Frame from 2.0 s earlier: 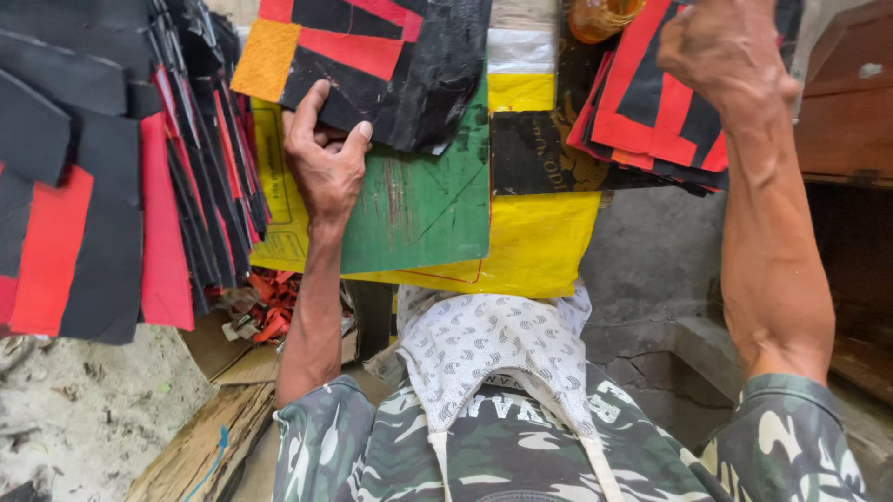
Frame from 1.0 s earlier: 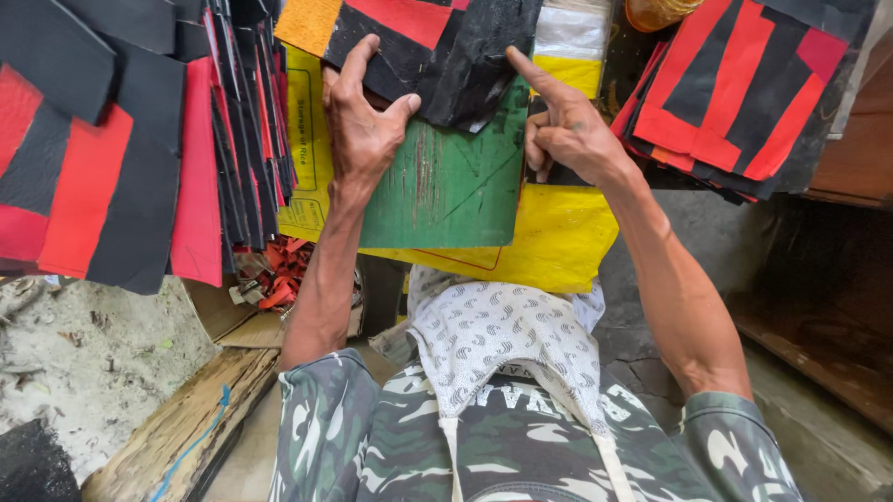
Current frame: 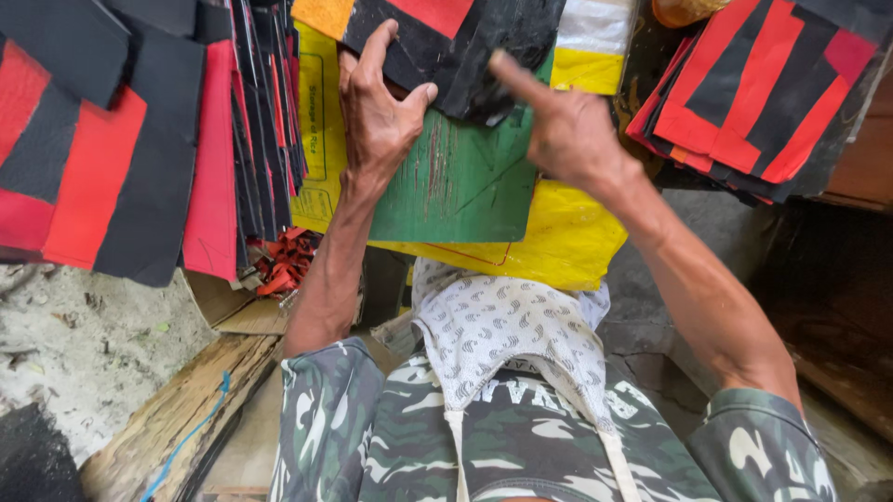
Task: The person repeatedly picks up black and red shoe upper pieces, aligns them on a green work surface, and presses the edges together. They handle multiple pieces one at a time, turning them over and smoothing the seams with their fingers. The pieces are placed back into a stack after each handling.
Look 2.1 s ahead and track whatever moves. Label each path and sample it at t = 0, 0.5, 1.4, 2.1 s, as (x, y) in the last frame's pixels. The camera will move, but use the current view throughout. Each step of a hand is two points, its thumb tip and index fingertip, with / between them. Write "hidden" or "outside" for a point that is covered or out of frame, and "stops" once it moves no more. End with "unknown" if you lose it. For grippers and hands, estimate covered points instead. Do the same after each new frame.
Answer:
right hand: (539, 129)/(489, 61) (544, 156)/(485, 109) (527, 151)/(467, 104) (505, 144)/(452, 99)

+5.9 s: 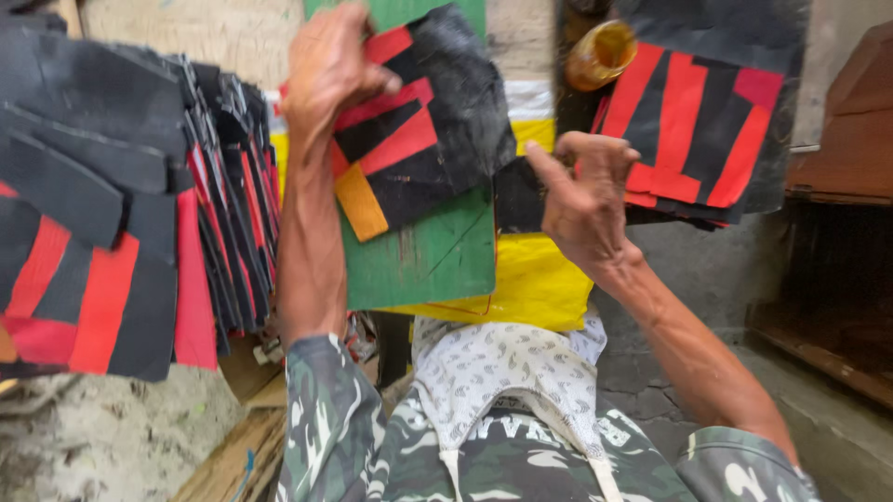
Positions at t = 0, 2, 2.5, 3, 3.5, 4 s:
black and red leather piece with orange corner patch: (407, 123) outside hidden hidden hidden hidden
red and black striped leather piece with magenta corner patch: (698, 117) (682, 104) (719, 88) (607, 73) (423, 112) (415, 124)
right hand: (559, 184)/(532, 146) (685, 165)/(805, 119) (797, 119)/outside (865, 104)/outside (518, 149)/(556, 81) (500, 133)/(545, 62)

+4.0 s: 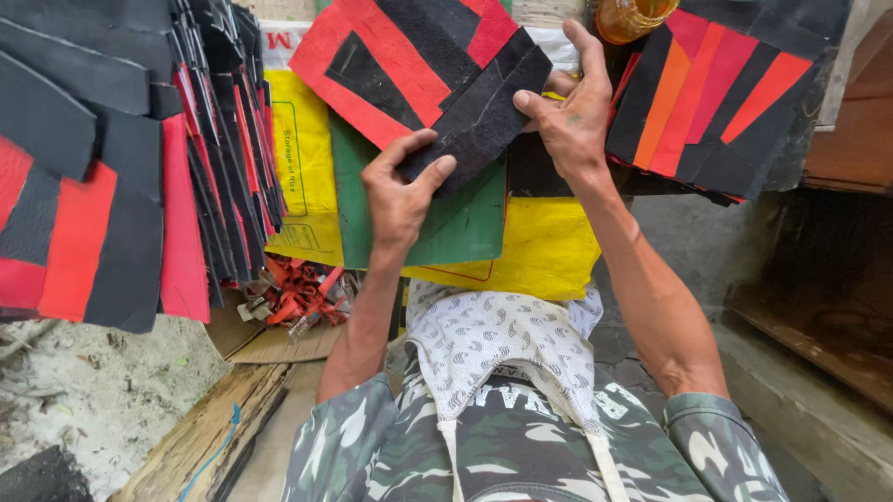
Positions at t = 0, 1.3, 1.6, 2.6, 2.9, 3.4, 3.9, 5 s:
red and black striped leather piece with magenta corner patch: (426, 77) (422, 72) (423, 72) (409, 69) (403, 70) (404, 72) (404, 77) (406, 87)
left hand: (439, 157)/(424, 135) (427, 147)/(411, 112) (417, 148)/(408, 113) (374, 114)/(342, 61) (370, 112)/(336, 61) (369, 114)/(338, 64) (369, 123)/(340, 72) (383, 136)/(348, 93)
right hand: (515, 94)/(569, 18) (711, 33)/outside (688, 31)/(668, 20) (552, 182)/(534, 88) (542, 172)/(514, 75) (529, 187)/(491, 94) (517, 195)/(483, 100) (496, 219)/(444, 145)

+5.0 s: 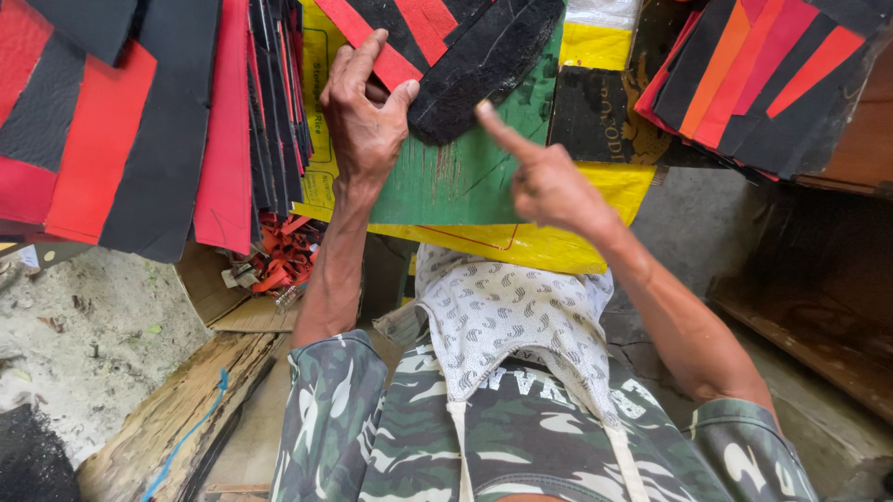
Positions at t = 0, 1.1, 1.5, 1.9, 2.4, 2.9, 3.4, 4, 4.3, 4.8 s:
red and black striped leather piece with magenta corner patch: (446, 31) (436, 15) outside outside outside (450, 2) stops
left hand: (413, 85)/(382, 30) (400, 78)/(375, 24) (414, 56)/outside (412, 47)/outside (399, 51)/outside stops
right hand: (527, 187)/(481, 101) (691, 62)/(654, 36) outside (821, 7)/outside (594, 123)/(579, 7) (554, 166)/(516, 65) (514, 173)/(468, 90) (490, 183)/(431, 122) (605, 75)/outside (543, 121)/(496, 49)

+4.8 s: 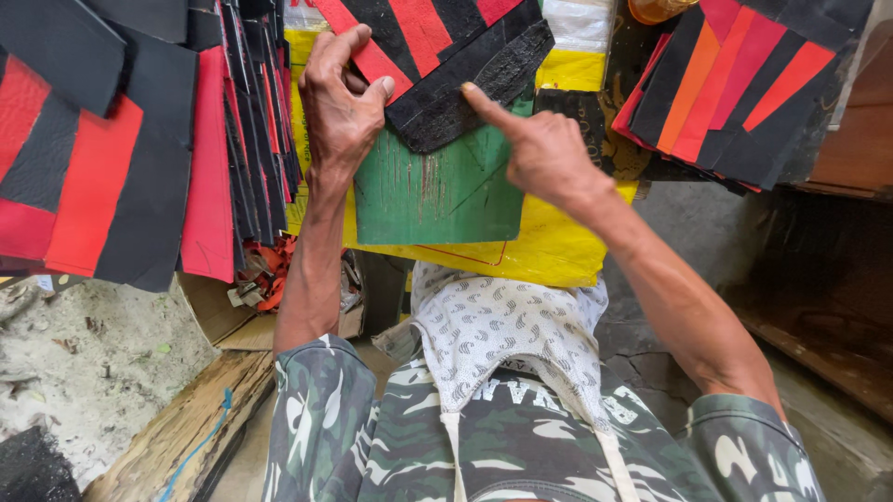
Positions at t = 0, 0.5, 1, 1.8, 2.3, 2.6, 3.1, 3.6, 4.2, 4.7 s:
right hand: (525, 139)/(474, 74) (572, 120)/(536, 40) (570, 148)/(535, 74) (533, 177)/(485, 143) (728, 22)/outside (768, 5)/outside (565, 111)/(554, 6) (539, 144)/(508, 50) (500, 161)/(459, 83) (488, 163)/(429, 117)

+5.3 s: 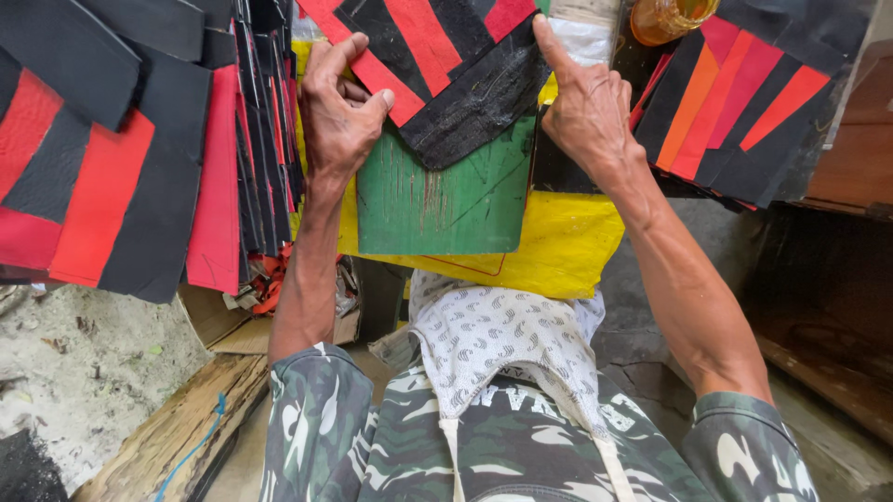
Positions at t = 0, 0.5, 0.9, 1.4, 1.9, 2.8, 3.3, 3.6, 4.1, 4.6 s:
right hand: (572, 99)/(543, 14) (564, 98)/(538, 11) (561, 99)/(532, 19) (568, 108)/(548, 32) (749, 34)/(721, 20) (574, 132)/(557, 44) (518, 166)/(481, 74) (545, 130)/(526, 28) (525, 153)/(492, 62) (484, 166)/(437, 92)

